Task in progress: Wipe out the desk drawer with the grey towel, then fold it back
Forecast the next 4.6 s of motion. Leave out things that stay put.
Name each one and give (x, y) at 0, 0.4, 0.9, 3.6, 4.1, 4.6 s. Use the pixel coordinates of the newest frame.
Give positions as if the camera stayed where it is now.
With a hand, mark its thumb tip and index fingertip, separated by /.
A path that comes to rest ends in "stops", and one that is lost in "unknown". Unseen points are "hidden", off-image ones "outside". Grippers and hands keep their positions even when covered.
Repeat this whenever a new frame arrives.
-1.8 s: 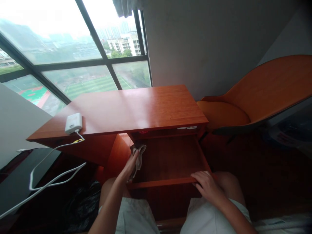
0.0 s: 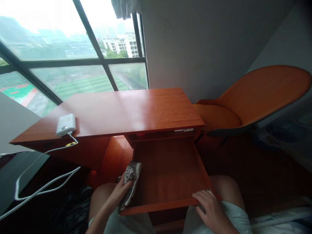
grey patterned towel: hidden (132, 167) (133, 164) (141, 182) (138, 181) (136, 179)
wooden desk drawer: (168, 174) (168, 173) (168, 175) (167, 157) stops
right hand: (200, 208)/(191, 198) (199, 206)/(190, 197) (201, 206)/(191, 197) (185, 171)/(182, 164) (186, 167)/(182, 162) (186, 167)/(182, 164)

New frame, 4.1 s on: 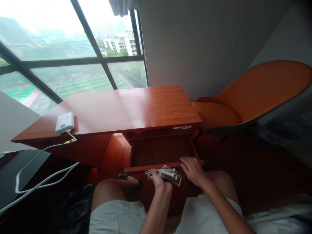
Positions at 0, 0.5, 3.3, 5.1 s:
grey patterned towel: (136, 177) (134, 176) (188, 156) (148, 159)
wooden desk drawer: (164, 153) (164, 151) (161, 146) (158, 136)
right hand: (183, 164)/(179, 159) (183, 164)/(179, 161) (190, 154)/(190, 151) unknown

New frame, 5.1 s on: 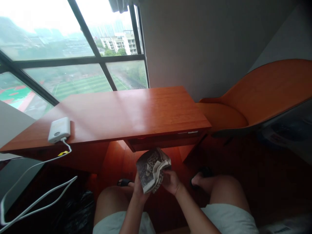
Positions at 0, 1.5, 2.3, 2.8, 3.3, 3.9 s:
grey patterned towel: (153, 169) (172, 177) (168, 172) (158, 105) (160, 118) (161, 119)
left hand: (142, 167)/(148, 163) (165, 186)/(172, 176) (155, 174)/(153, 173) (145, 123)/(151, 115) (148, 140)/(153, 129) (150, 143)/(153, 129)

